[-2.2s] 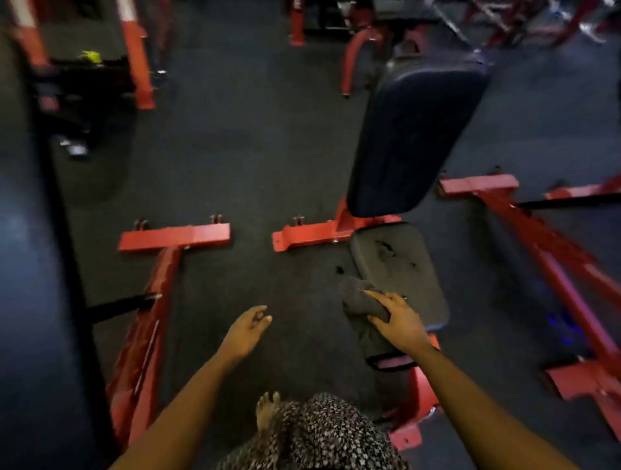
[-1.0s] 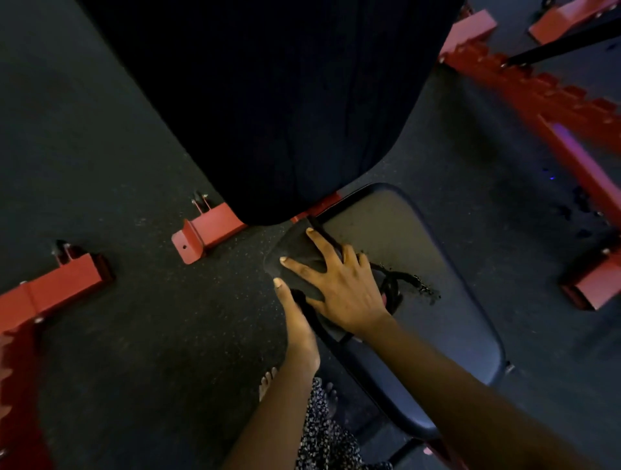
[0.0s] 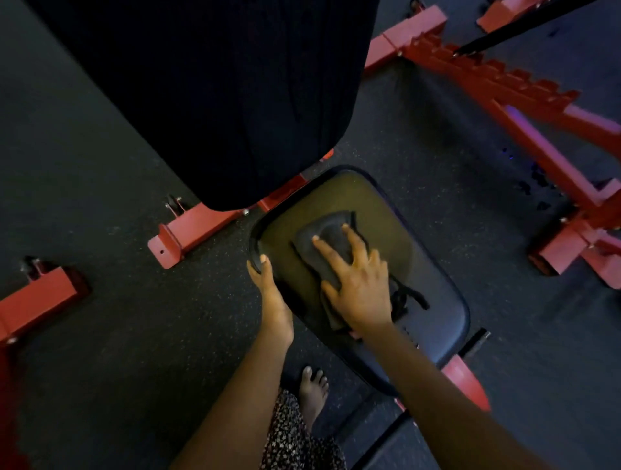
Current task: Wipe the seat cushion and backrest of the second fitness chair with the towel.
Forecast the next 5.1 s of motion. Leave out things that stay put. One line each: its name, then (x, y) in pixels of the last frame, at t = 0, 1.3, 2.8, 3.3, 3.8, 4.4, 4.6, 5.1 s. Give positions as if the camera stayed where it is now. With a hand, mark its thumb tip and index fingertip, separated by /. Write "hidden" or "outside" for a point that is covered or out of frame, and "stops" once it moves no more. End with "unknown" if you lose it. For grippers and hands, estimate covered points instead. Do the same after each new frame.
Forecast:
dark gray towel: (335, 260) (445, 247) (416, 394) (345, 371) (273, 345) (305, 298) (262, 271) (295, 221)
left hand: (267, 255)/(252, 255) (381, 273)/(376, 240) (345, 307)/(354, 275) (311, 299)/(326, 268) (241, 301)/(246, 279) (264, 331)/(274, 331) (252, 300)/(248, 303) (273, 271)/(257, 279)
right hand: (324, 282)/(320, 237) (437, 233)/(438, 197) (409, 373)/(439, 394) (347, 365)/(374, 407) (250, 381)/(273, 326) (293, 324)/(270, 321) (272, 286)/(239, 277) (307, 229)/(282, 208)

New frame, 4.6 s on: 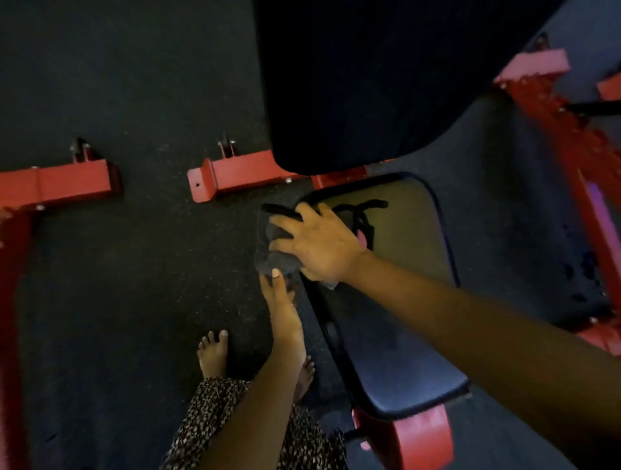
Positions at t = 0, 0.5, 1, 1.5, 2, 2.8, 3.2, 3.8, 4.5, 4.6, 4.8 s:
dark gray towel: (296, 242) (346, 209) (387, 273) (443, 120) (412, 39) hidden hidden hidden outside outside (532, 70)
left hand: (275, 265)/(267, 266) (305, 247)/(284, 248) (294, 240)/(274, 225) outside outside unknown
right hand: (299, 261)/(272, 238) (355, 221)/(339, 191) (389, 292)/(386, 239) (424, 154)/(519, 47) (378, 63)/(475, 5) unknown

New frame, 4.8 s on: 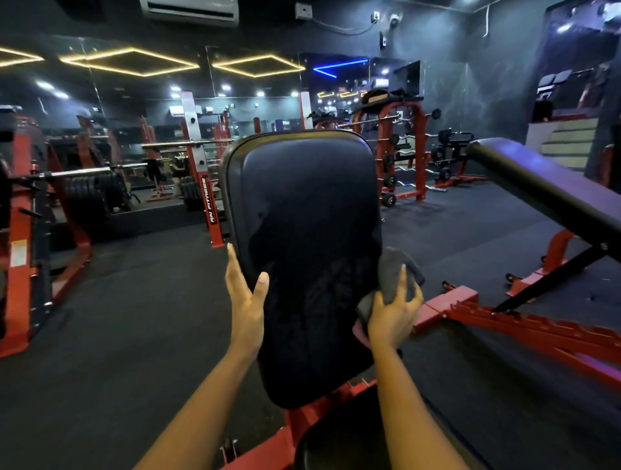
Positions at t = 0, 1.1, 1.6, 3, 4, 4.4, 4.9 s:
dark gray towel: (390, 286) (292, 368) (338, 356) (255, 139) (388, 256) (394, 324) (352, 381)
left hand: (267, 272)/(231, 244) (274, 313)/(239, 282) (289, 345)/(247, 318) (249, 209)/(215, 186) (331, 286)/(336, 250) (332, 290)/(336, 248) (288, 341)/(302, 301)
right hand: (376, 291)/(401, 264) (280, 400)/(294, 359) (324, 376)/(345, 342) (245, 150)/(248, 113) (386, 250)/(396, 241) (389, 324)/(403, 325) (360, 373)/(376, 387)

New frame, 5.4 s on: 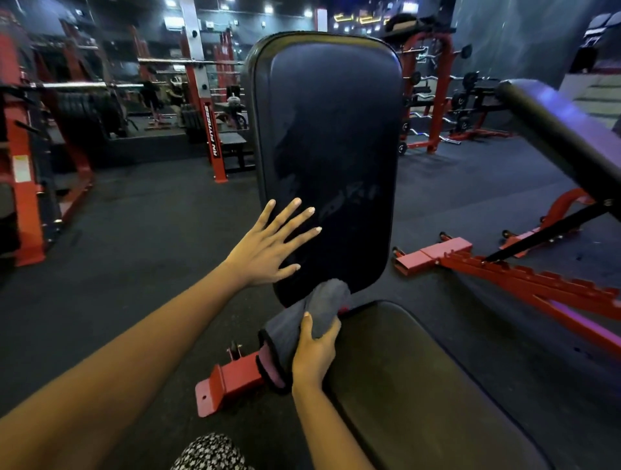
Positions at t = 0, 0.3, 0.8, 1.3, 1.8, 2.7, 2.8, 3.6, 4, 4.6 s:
dark gray towel: (303, 325) (318, 222) (267, 80) (282, 216) (297, 293) (402, 350) (437, 368) (433, 376) (403, 381) hidden
left hand: (302, 260)/(318, 221) (276, 207)/(253, 173) (223, 148)/(255, 141) (226, 183)/(248, 178) (288, 245)/(281, 230) (355, 343)/(343, 316) (386, 364)/(374, 334) (402, 401)/(385, 357) (354, 371)/(352, 350) unknown
right hand: (308, 309)/(330, 305) (311, 208)/(336, 178) (271, 112)/(239, 70) (276, 242)/(255, 228) (291, 317)/(271, 302) (406, 370)/(380, 336) (421, 388)/(403, 343) (414, 406)/(410, 359) (402, 392)/(381, 354) outside

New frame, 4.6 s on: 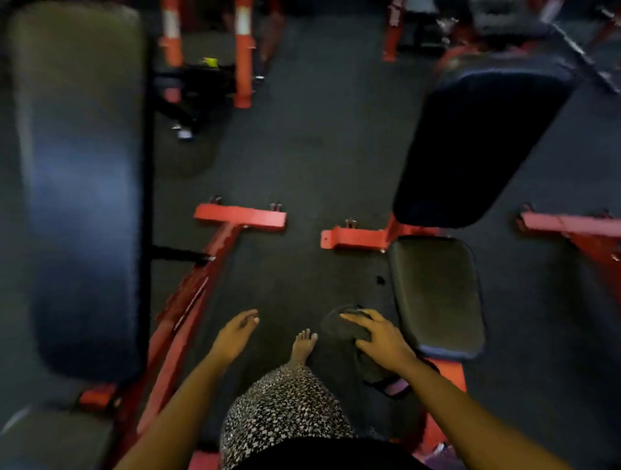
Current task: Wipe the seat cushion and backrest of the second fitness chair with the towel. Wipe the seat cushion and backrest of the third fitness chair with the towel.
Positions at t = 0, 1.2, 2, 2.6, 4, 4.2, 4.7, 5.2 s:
dark gray towel: (361, 344) outside outside outside (3, 432) (46, 440) (49, 456) outside
right hand: (357, 340)/(342, 312) outside outside outside outside/(17, 413) (40, 439)/(60, 410) (42, 447)/(63, 427) outside

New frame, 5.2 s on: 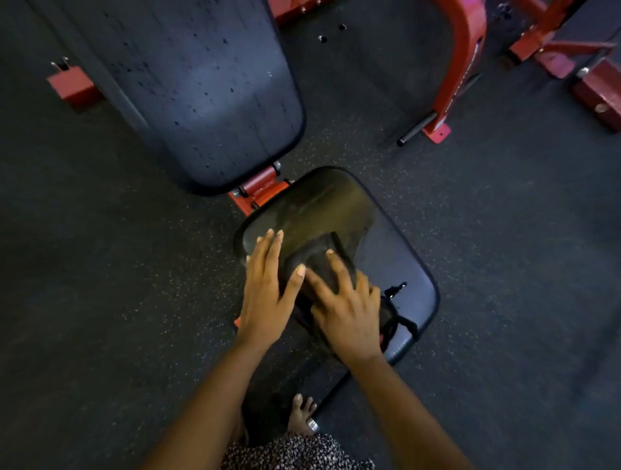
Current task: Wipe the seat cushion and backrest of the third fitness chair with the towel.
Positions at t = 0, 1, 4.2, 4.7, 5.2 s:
dark gray towel: (328, 286) (384, 319) (252, 348) (329, 325) (255, 278)
left hand: (303, 267)/(280, 230) (340, 271)/(338, 241) (207, 309)/(215, 285) (272, 361)/(262, 348) (257, 307)/(246, 309)
right hand: (316, 305)/(313, 265) (370, 343)/(374, 307) (231, 378)/(266, 317) (357, 372)/(315, 351) (257, 301)/(235, 290)

